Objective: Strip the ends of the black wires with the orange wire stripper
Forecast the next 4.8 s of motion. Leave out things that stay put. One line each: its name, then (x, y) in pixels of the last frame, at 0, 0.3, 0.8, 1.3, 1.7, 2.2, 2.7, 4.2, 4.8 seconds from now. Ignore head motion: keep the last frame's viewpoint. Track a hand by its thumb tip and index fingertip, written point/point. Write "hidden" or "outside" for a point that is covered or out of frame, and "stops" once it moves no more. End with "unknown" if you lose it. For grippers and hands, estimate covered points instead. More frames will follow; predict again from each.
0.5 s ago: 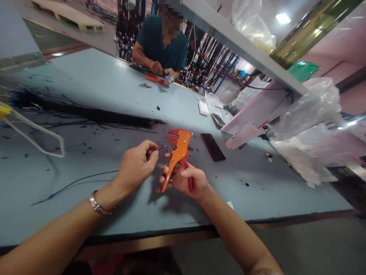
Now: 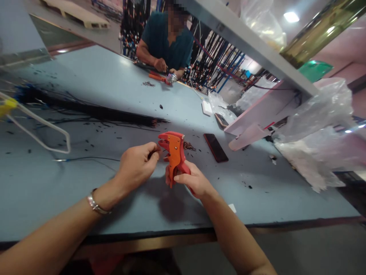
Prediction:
orange wire stripper: (176, 155) (177, 156) (170, 158) (170, 161) (171, 160) (171, 155) (173, 155) (171, 151) (179, 148)
black wire with blue terminal: (106, 158) (110, 158) (111, 159) (118, 158) (118, 159) (117, 164) (118, 164) (94, 154) (90, 156)
left hand: (158, 153)/(158, 159) (162, 155)/(159, 162) (169, 156)/(168, 160) (169, 162)/(172, 164) (172, 160)/(171, 163) (180, 154)/(175, 157) (178, 155)/(174, 158) (148, 142)/(149, 141) (145, 141)/(145, 140)
right hand: (174, 180)/(166, 163) (176, 177)/(168, 161) (175, 174)/(169, 157) (180, 174)/(176, 155) (179, 173)/(177, 161) (179, 167)/(181, 162) (179, 166)/(181, 164) (180, 147)/(167, 154) (184, 152)/(178, 160)

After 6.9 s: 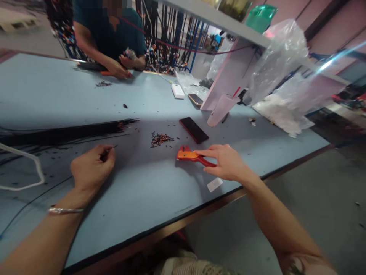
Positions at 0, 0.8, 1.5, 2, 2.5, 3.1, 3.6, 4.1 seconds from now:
orange wire stripper: (193, 156) (175, 141) (176, 135) (172, 148) (163, 151) (159, 167) (198, 137) (170, 159)
black wire with blue terminal: (54, 186) (54, 187) (53, 187) (54, 189) (55, 187) (72, 170) (74, 169) (78, 162)
left hand: (112, 150)/(111, 149) (111, 150)/(110, 148) (112, 150)/(112, 149) (114, 151)/(114, 150) (118, 154)/(120, 152) (127, 156)/(134, 156) (125, 159)/(128, 158) (126, 155)/(129, 155)
right hand: (205, 165)/(195, 152) (191, 151)/(181, 139) (188, 143)/(178, 133) (183, 158)/(175, 145) (178, 165)/(168, 143) (173, 191)/(151, 181) (193, 155)/(182, 141) (181, 176)/(162, 170)

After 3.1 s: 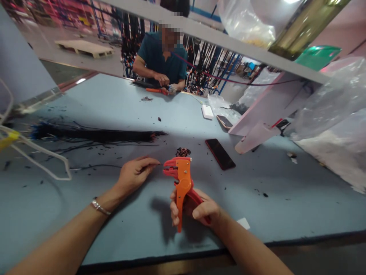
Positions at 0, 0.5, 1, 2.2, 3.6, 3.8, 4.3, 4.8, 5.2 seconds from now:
orange wire stripper: (184, 186) (229, 163) (197, 180) (184, 190) stops
black wire with blue terminal: (112, 167) (113, 165) (118, 161) (123, 166) stops
left hand: (155, 165)/(159, 166) (152, 166)/(154, 166) (155, 164)/(156, 164) (161, 171)/(162, 172) (162, 174)/(159, 181) (161, 174)/(160, 181) (161, 174)/(163, 179) stops
right hand: (195, 218)/(173, 198) (221, 182)/(210, 163) (206, 203)/(186, 189) (192, 216)/(176, 204) (186, 217)/(176, 208) (185, 217)/(178, 209) (184, 219)/(180, 212) (179, 220)/(179, 216) (178, 220)/(177, 213)

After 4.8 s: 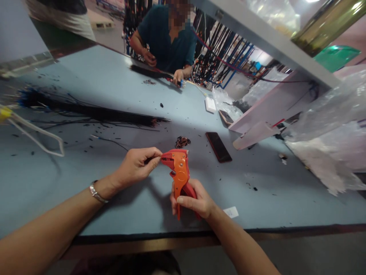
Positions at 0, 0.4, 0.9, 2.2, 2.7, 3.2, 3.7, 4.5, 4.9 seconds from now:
orange wire stripper: (181, 177) (181, 178) (181, 178) (194, 162) (185, 163) (175, 172) (187, 162) (170, 167) (169, 167)
black wire with blue terminal: (123, 147) (124, 147) (124, 148) (120, 145) (113, 156) (117, 157) (117, 159) (121, 162) (122, 163)
left hand: (160, 158)/(162, 162) (160, 157)/(162, 162) (160, 158)/(161, 163) (156, 151)/(159, 152) (160, 150)/(156, 153) (162, 152)/(159, 155) (161, 158)/(159, 162) (167, 163)/(165, 163) (166, 169)/(167, 167)
right hand: (177, 202)/(175, 199) (175, 202)/(174, 196) (173, 200)/(173, 197) (192, 183)/(182, 171) (190, 179)/(188, 163) (183, 185)/(180, 166) (187, 182)/(175, 170) (177, 185)/(175, 166) (179, 183)/(177, 164)

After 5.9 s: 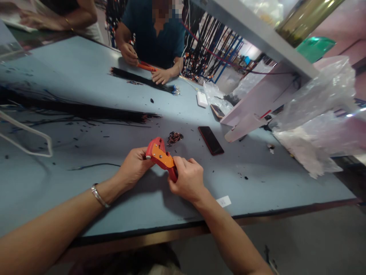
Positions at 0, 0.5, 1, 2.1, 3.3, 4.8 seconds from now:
orange wire stripper: (164, 160) (173, 156) (174, 159) (169, 156) (176, 163) (206, 141)
black wire with blue terminal: (112, 164) (114, 165) (113, 167) (118, 162) (95, 158) (116, 143)
left hand: (167, 158)/(165, 158) (168, 154)/(163, 159) (164, 155)/(161, 160) (169, 154)/(165, 158) (145, 141)/(145, 143) (152, 152)/(155, 152)
right hand: (172, 174)/(172, 166) (174, 179)/(170, 172) (172, 180)/(167, 171) (172, 174)/(173, 167) (183, 172)/(172, 175) (195, 153)/(193, 143)

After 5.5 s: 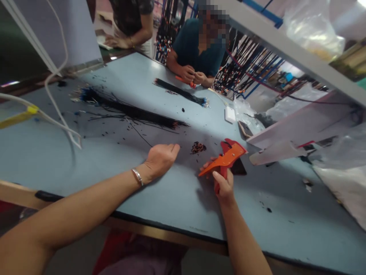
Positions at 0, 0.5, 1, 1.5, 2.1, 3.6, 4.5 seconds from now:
orange wire stripper: (225, 161) (219, 160) (200, 167) (214, 164) (210, 156) (202, 159) (193, 164)
black wire with blue terminal: (148, 143) (148, 140) (149, 138) (148, 139) (158, 143) (149, 140) (148, 140)
left hand: (172, 150)/(174, 154) (177, 152)/(178, 154) (175, 148)/(177, 147) (174, 148)/(175, 148) (178, 157)/(179, 159) (174, 150)/(175, 149) (173, 148)/(173, 150)
right hand: (214, 171)/(213, 161) (208, 169)/(207, 159) (203, 184)/(189, 174) (210, 180)/(204, 164) (196, 171)/(200, 157) (195, 174)/(193, 160) (191, 182)/(185, 169)

